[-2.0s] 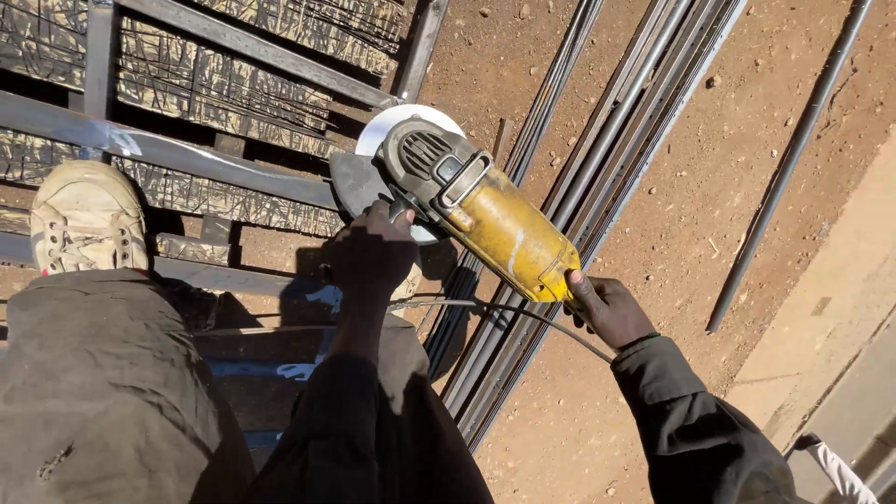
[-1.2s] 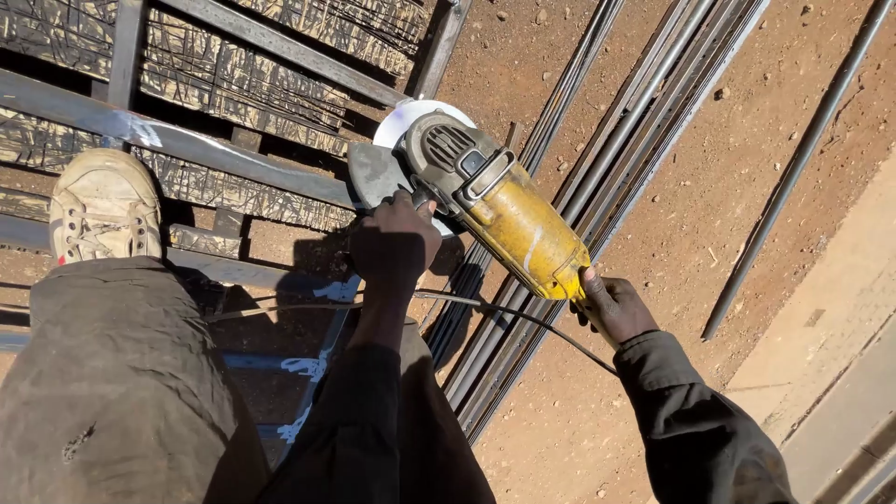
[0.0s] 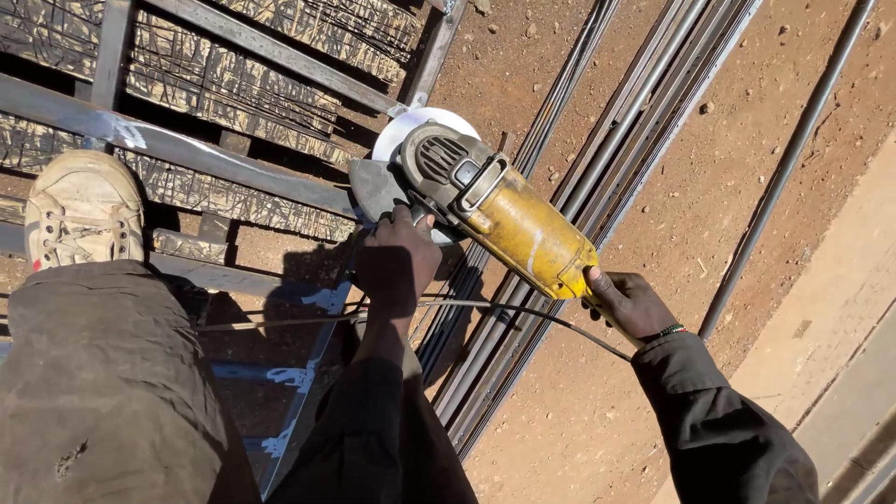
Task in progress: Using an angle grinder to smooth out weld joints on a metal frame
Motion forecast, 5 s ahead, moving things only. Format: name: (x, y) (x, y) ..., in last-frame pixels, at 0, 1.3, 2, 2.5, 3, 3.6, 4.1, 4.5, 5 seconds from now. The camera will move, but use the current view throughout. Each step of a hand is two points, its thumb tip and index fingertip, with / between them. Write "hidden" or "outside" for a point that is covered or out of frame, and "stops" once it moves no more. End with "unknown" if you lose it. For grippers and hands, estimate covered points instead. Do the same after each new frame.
yellow angle grinder: (486, 206) (421, 169) (158, 103) (172, 73) (162, 69) (176, 77) (172, 70) (147, 86) (166, 78)
left hand: (427, 217)/(405, 224) (356, 184)/(331, 191) (51, 122)/(54, 142) (68, 103)/(74, 126) (35, 78)/(31, 105) (38, 76)/(38, 91) (38, 80)/(35, 78) (39, 103)/(33, 101) (36, 93)/(33, 90)
right hand: (588, 267)/(594, 311) (518, 236)/(528, 288) (331, 169)/(362, 228) (346, 151)/(376, 222) (359, 163)/(384, 221) (361, 174)/(381, 228) (344, 180)/(366, 244) (331, 172)/(361, 236) (345, 186)/(367, 243)

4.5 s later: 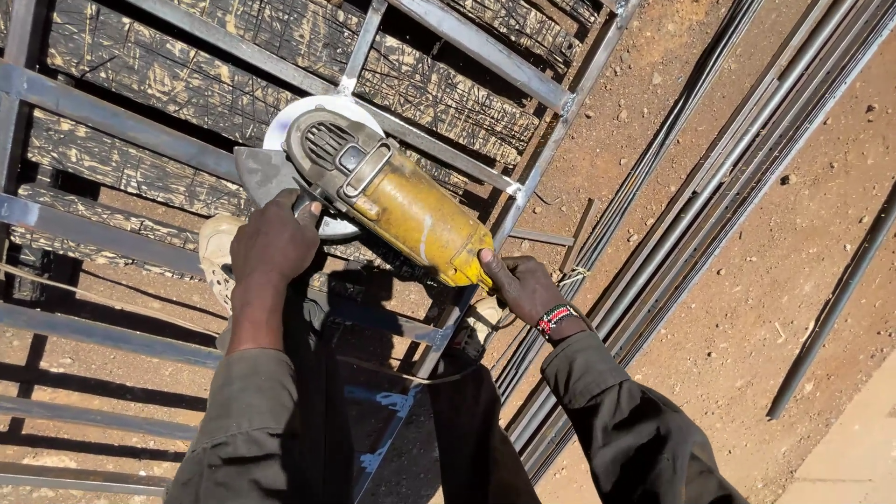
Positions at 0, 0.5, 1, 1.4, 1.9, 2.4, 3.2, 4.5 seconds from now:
yellow angle grinder: (372, 189) (381, 182) (378, 206) (384, 200) (386, 196) (384, 188) (384, 186) (435, 83)
left hand: (312, 203)/(295, 195) (315, 197)/(299, 189) (317, 216)/(301, 205) (321, 208)/(305, 197) (326, 209)/(311, 200) (319, 199)/(303, 192) (327, 203)/(312, 195) (374, 110)/(357, 106)
right hand: (485, 252)/(499, 300) (487, 259)/(497, 303) (486, 274)/(493, 318) (485, 276)/(489, 320) (488, 275)/(493, 318) (488, 264)/(490, 312) (496, 254)/(506, 295) (546, 153)/(557, 213)

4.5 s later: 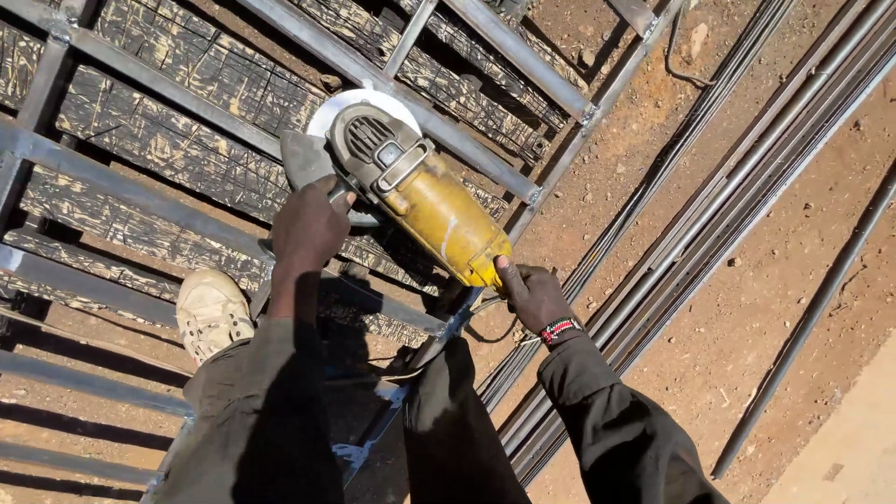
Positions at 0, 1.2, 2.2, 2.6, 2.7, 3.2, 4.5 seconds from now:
yellow angle grinder: (406, 186) (464, 168) (500, 197) (578, 292) (582, 286) (601, 270) (602, 262)
left hand: (350, 204)/(335, 194) (409, 191)/(388, 183) (446, 210)/(432, 196) (530, 281)/(514, 274) (535, 276)/(519, 269) (545, 272)/(531, 265) (551, 271)/(534, 258)
right hand: (497, 257)/(504, 306) (568, 229)/(574, 280) (582, 274)/(576, 319) (640, 371)/(626, 416) (644, 368)/(630, 408) (689, 346)/(683, 394) (687, 334)/(685, 376)

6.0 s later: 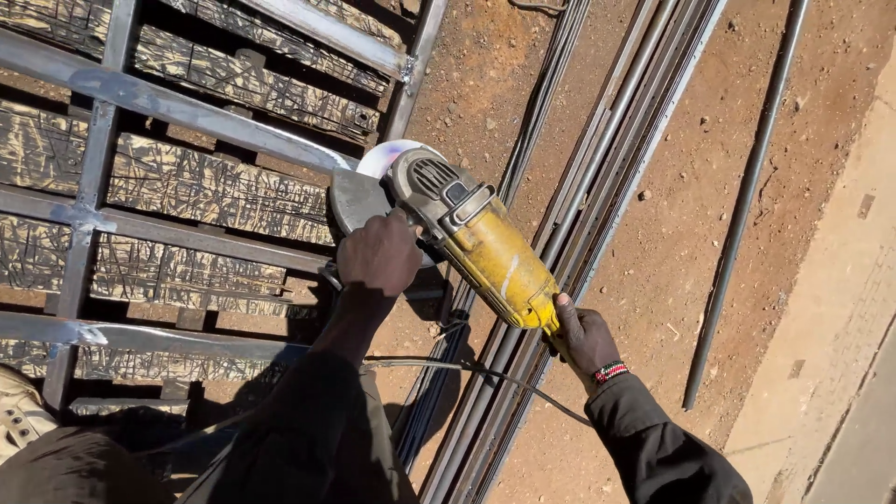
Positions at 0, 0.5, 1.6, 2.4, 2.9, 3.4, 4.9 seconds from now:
yellow angle grinder: (469, 227) (450, 157) (346, 89) (353, 100) (359, 109) (364, 134) (425, 188)
left hand: (410, 232)/(399, 234) (406, 136)/(386, 117) outside (325, 22)/outside (296, 24)/(322, 10) (326, 64)/(327, 44) (386, 165)/(362, 147)
right hand: (554, 292)/(553, 346) (501, 257)/(489, 302) (328, 226)/(262, 251) (316, 234)/(277, 276) (333, 237)/(269, 256) (349, 271)/(308, 309) (468, 300)/(447, 353)

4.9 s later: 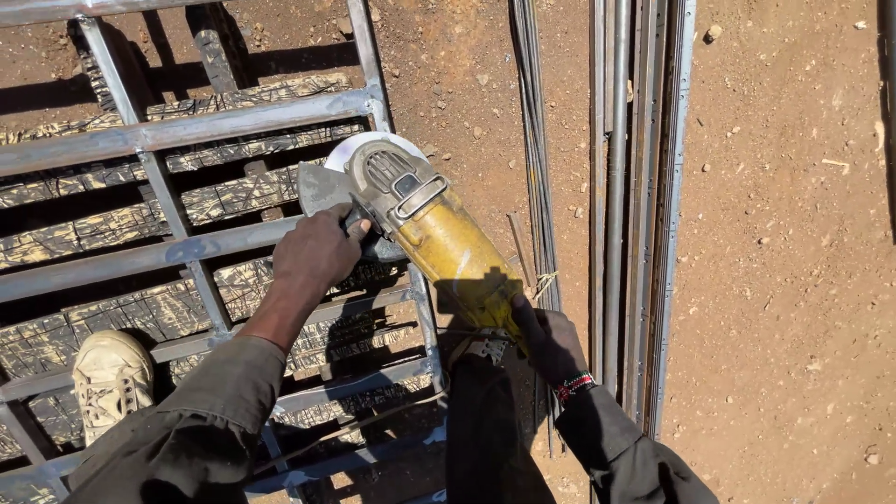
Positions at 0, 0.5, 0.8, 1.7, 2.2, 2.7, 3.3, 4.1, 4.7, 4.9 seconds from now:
yellow angle grinder: (420, 218) (279, 189) (167, 189) (182, 197) (185, 181) (197, 155) (200, 148) (124, 376) outside outside
left hand: (372, 224)/(354, 212) (224, 232)/(216, 218) (107, 249)/(107, 234) (162, 261)/(164, 258) (166, 245)/(163, 246) (177, 216)/(178, 217) (177, 206)/(178, 208) (150, 414)/(160, 412) (4, 480)/(26, 470) (5, 493)/(24, 479)
right hand: (508, 294)/(513, 346) (411, 220)/(441, 265) (320, 219)/(368, 260) (299, 186)/(363, 223) (303, 164)/(367, 202) (312, 133)/(386, 174) (311, 132)/(389, 172) (155, 332)/(236, 325) (76, 402)/(135, 359) (22, 431)/(120, 395)

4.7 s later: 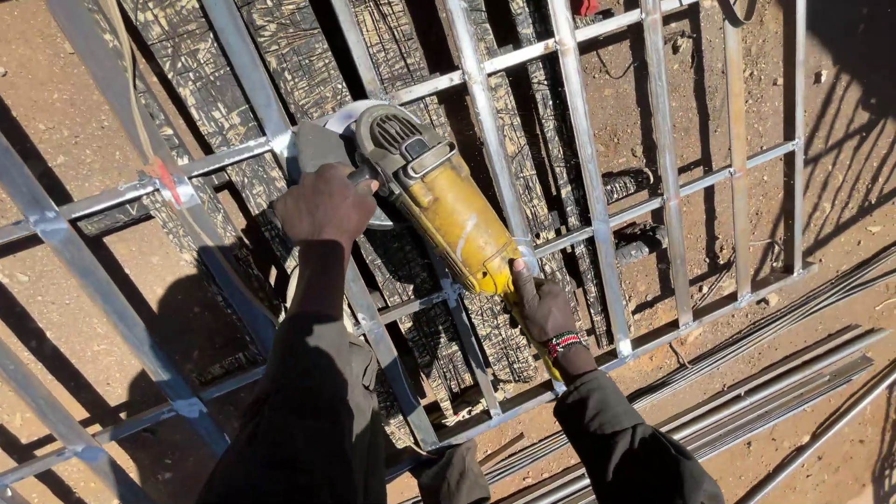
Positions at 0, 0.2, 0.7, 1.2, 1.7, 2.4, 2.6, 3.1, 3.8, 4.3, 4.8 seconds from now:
yellow angle grinder: (427, 182) (415, 178) (386, 171) (375, 167) (379, 185) (377, 183) (376, 189) (408, 178) (406, 172) (417, 177) (393, 173)
left hand: (366, 186)/(353, 182) (350, 186)/(338, 177) (305, 168)/(301, 143) (294, 170)/(292, 151) (309, 167)/(300, 155) (301, 170)/(292, 157) (310, 173)/(295, 159) (340, 167)/(327, 156) (336, 162)/(326, 151) (356, 189)/(347, 174) (329, 173)/(318, 163)
right hand: (502, 289)/(518, 307) (496, 272)/(503, 313) (451, 277)/(445, 323) (445, 272)/(439, 317) (442, 284)/(437, 337) (441, 286)/(436, 338) (440, 294)/(433, 344) (467, 285)/(457, 336) (462, 284)/(449, 334) (489, 268)/(485, 319) (468, 264)/(462, 311)

